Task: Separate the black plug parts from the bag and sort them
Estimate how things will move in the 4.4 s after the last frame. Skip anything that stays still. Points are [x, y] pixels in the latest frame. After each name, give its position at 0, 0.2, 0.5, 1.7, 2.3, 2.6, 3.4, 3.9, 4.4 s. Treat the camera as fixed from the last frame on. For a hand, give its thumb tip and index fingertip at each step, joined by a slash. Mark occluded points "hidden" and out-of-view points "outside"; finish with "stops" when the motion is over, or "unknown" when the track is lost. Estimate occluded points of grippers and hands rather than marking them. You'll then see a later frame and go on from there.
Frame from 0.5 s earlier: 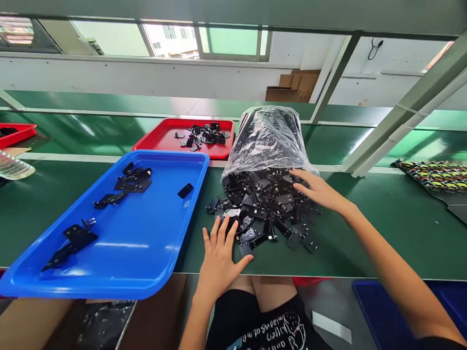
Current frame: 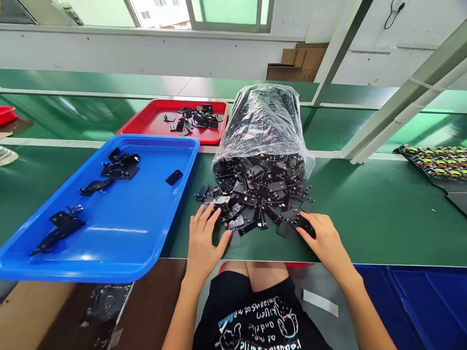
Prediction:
black two-pin plug plate: [306, 227] [314, 228] [302, 245] [254, 242] [254, 263] [253, 251] [254, 274] outside [267, 306]
black two-pin plug plate: [285, 228] [285, 228] [285, 228] [289, 231] [282, 242] [282, 242] [282, 254] [303, 338] [290, 290]
left hand: [227, 229]/[220, 210] [214, 228]/[214, 215] [256, 240]/[274, 236] [249, 234]/[254, 232] [267, 253]/[260, 234] [259, 247]/[265, 242] [250, 271]/[268, 258] [266, 337]/[310, 349] [258, 288]/[291, 288]
right hand: [300, 227]/[300, 214] [305, 227]/[308, 210] [293, 252]/[297, 224] [291, 239]/[286, 227] [262, 277]/[273, 297] [263, 263]/[265, 277] [291, 257]/[286, 248] outside/[312, 330] [301, 301]/[295, 284]

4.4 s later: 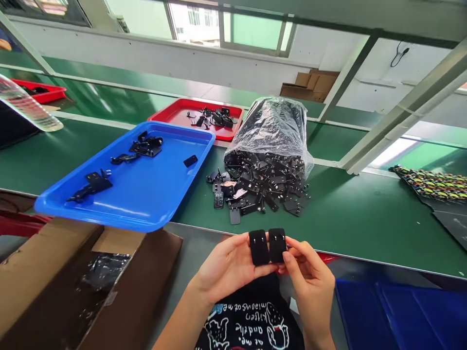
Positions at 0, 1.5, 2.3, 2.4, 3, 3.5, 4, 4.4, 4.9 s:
black two-pin plug plate: [258, 247] [254, 178] [212, 176] [208, 178] hidden hidden hidden hidden hidden
black two-pin plug plate: [277, 245] [267, 178] [220, 173] [217, 174] hidden hidden hidden hidden hidden
left hand: [252, 235]/[278, 236] [251, 169]/[269, 170] [207, 171]/[220, 167] [203, 175]/[216, 170] [226, 119]/[230, 124] [212, 196]/[221, 193] [238, 206]/[242, 203] [239, 193]/[252, 187] [246, 199]/[256, 190]
right hand: [285, 254]/[282, 242] [271, 191]/[273, 178] [297, 203]/[297, 200] [299, 207]/[299, 204] [298, 214]/[294, 213] [242, 213]/[248, 195] [260, 199]/[259, 201] [259, 212]/[250, 203] [277, 205]/[280, 194]

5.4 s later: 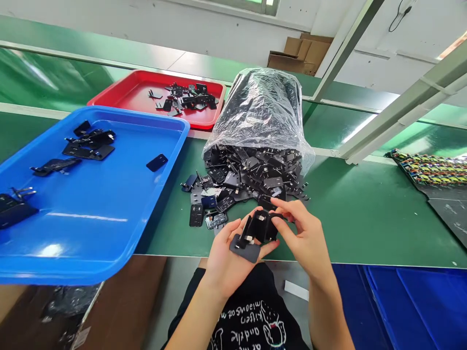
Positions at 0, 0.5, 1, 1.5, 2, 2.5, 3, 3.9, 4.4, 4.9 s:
handful of black plug parts: [252, 234] [235, 219] [237, 226] [238, 228] [238, 230] [217, 233] [200, 247] [242, 244] [248, 251] [252, 253]
black two-pin plug plate: [271, 207] [281, 218] [272, 221] [273, 225] [273, 226] [258, 219] hidden hidden hidden hidden
black two-pin plug plate: hidden hidden hidden hidden hidden hidden hidden [288, 230] [299, 233] [288, 238]
left hand: [242, 221]/[255, 208] [228, 210]/[237, 193] [230, 217]/[239, 194] [231, 219]/[243, 198] [231, 221]/[241, 198] [202, 226]/[209, 202] [194, 239]/[195, 217] [240, 231]/[247, 209] [246, 243]/[261, 221] [253, 240]/[265, 218]
right hand: [276, 220]/[269, 202] [287, 221]/[287, 224] [281, 224]/[274, 231] [283, 224]/[274, 230] [282, 225]/[272, 224] [263, 214]/[260, 216] [223, 214]/[211, 214] [293, 226]/[293, 215] [310, 224]/[291, 211] unknown

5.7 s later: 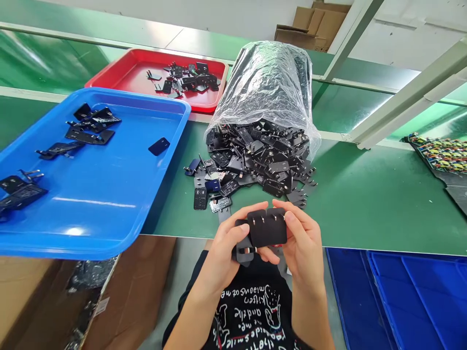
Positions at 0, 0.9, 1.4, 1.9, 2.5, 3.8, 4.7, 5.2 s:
black two-pin plug plate: [274, 227] [279, 237] [273, 234] [291, 216] [294, 194] [289, 47] [280, 61] [311, 89]
left hand: [252, 223]/[267, 206] [248, 228]/[264, 212] [246, 223]/[250, 227] [242, 134]/[244, 150] [289, 192]/[270, 217] [282, 33]/[261, 84] [268, 36]/[290, 30] [311, 120]/[322, 57]
right hand: [286, 211]/[273, 206] [290, 224]/[281, 208] [283, 222]/[277, 211] [299, 209]/[291, 200] [306, 181]/[299, 167] [308, 37]/[290, 73] [304, 33]/[293, 80] [337, 26]/[318, 86]

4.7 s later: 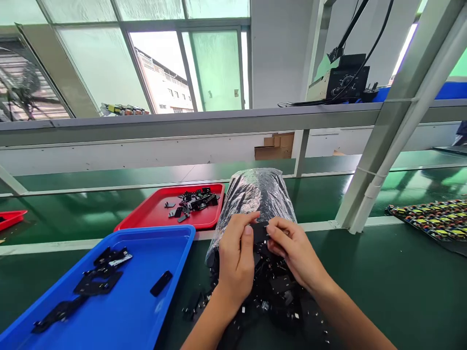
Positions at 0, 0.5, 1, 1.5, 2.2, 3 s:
black two-pin plug plate: [258, 236] [283, 249] [268, 232] [266, 228] [236, 246] [260, 232]
left hand: [249, 229]/[260, 218] [290, 273]/[282, 225] [278, 252]/[265, 211] [268, 243]/[260, 210] [231, 209]/[245, 207] [263, 253]/[255, 215]
right hand: [267, 224]/[270, 239] [282, 221]/[287, 242] [276, 232]/[276, 242] [276, 221]/[276, 230] [245, 250]/[251, 265] [269, 237]/[277, 261]

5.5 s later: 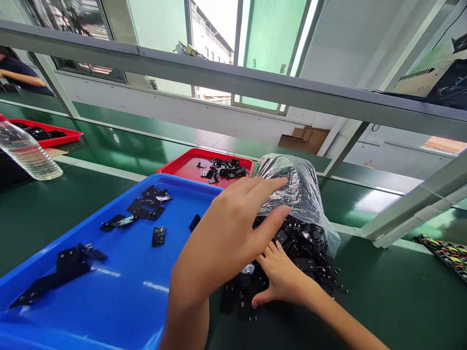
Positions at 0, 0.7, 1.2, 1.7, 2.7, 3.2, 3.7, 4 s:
handful of black plug parts: hidden hidden hidden [271, 245] [301, 217] [292, 216] [302, 219] [291, 215]
left hand: [288, 209]/[293, 184] [294, 211]/[295, 188] [290, 211]/[291, 187] [287, 199]/[286, 182] [296, 209]/[309, 214] unknown
right hand: [249, 304]/[243, 251] [260, 277]/[255, 252] [260, 275]/[255, 250] [269, 251]/[266, 235] [299, 226]/[295, 207] [306, 229]/[298, 207] [320, 221]/[310, 218] [300, 222]/[307, 226]

